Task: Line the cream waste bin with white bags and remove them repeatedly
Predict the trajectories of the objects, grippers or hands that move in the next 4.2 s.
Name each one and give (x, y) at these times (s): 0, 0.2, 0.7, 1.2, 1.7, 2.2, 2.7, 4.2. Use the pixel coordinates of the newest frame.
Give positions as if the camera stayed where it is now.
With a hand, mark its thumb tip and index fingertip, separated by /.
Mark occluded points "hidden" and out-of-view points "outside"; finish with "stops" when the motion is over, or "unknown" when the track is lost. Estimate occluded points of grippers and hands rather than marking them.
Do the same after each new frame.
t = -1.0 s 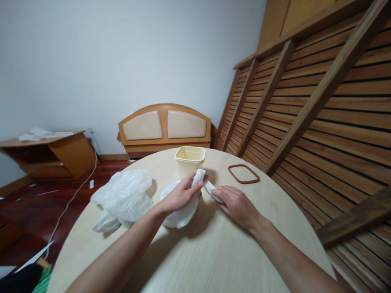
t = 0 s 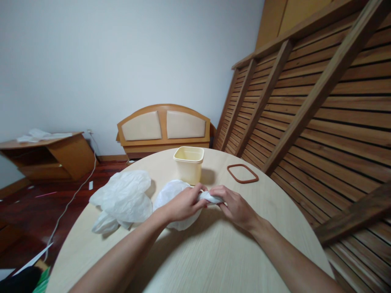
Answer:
white plastic bag with gathered neck: (176, 203) (176, 204) (180, 204) (180, 205) (181, 205) (181, 205) (182, 205) (185, 205)
left hand: (208, 201)/(209, 197) (207, 198)/(207, 199) (211, 196)/(209, 201) (215, 201)/(215, 202) (209, 198)/(214, 182) (209, 196)/(209, 184) (208, 199)/(206, 191) (204, 188)/(207, 189)
right hand: (219, 201)/(208, 196) (219, 199)/(210, 197) (215, 198)/(210, 192) (218, 194)/(213, 196) (216, 192)/(213, 192) (212, 196)/(209, 187) (217, 191)/(215, 191) (215, 203)/(210, 204)

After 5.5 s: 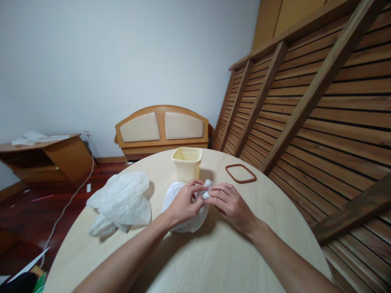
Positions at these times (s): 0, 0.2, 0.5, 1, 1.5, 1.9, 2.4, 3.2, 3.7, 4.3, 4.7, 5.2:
white plastic bag with gathered neck: (185, 207) (187, 208) (187, 208) (188, 208) (188, 209) (188, 209) (189, 210) (188, 210) (189, 209) (192, 208) (202, 205) (205, 209)
left hand: (204, 197)/(210, 192) (207, 201)/(211, 193) (205, 199)/(208, 196) (205, 193)/(208, 185) (205, 191)/(207, 194) (204, 192)/(206, 197) (207, 192)/(207, 200) (208, 192)/(209, 190) (208, 194)/(206, 193) (209, 196)/(206, 185) (213, 217)/(208, 187) (192, 194)/(191, 184)
right hand: (211, 201)/(203, 203) (214, 200)/(205, 203) (214, 198)/(209, 194) (212, 194)/(208, 190) (209, 194)/(212, 186) (208, 195)/(209, 186) (209, 193)/(210, 194) (209, 193)/(209, 194) (213, 188)/(214, 189) (210, 201)/(208, 191) (223, 188)/(219, 182) (207, 218)/(206, 183)

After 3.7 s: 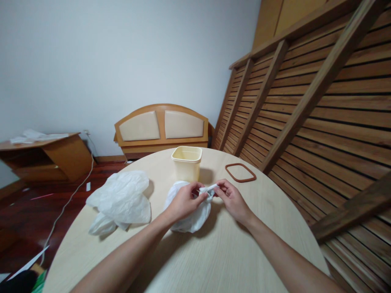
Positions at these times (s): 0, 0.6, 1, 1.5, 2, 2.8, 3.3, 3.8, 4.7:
white plastic bag with gathered neck: (189, 208) (192, 207) (203, 204) (205, 207) (204, 208) (214, 213) (245, 210) (269, 205) (254, 186)
left hand: (208, 193)/(206, 192) (209, 195)/(206, 184) (213, 216)/(208, 186) (192, 193)/(190, 183) (197, 198)/(197, 188) (194, 194)/(200, 189) (195, 200)/(196, 199) stops
right hand: (213, 187)/(214, 188) (210, 200)/(208, 190) (223, 187)/(219, 181) (207, 217)/(206, 182) (204, 216)/(201, 185) (197, 221)/(196, 189) (229, 203)/(231, 188) (249, 191)/(252, 184) (235, 177)/(240, 174)

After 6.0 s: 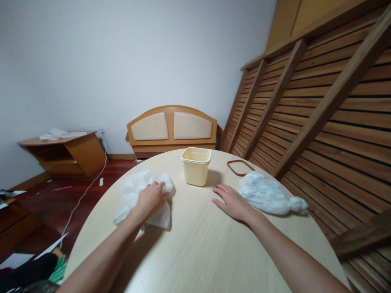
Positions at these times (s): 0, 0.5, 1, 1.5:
loose crumpled white plastic bag: (145, 199) (180, 209) (209, 213) (203, 210)
left hand: (166, 192)/(164, 187) (196, 201)/(196, 194) (185, 223)/(191, 192) (184, 193)/(184, 191)
right hand: (214, 199)/(212, 191) (202, 214)/(195, 197) (230, 184)/(220, 183) (213, 197)/(210, 199)

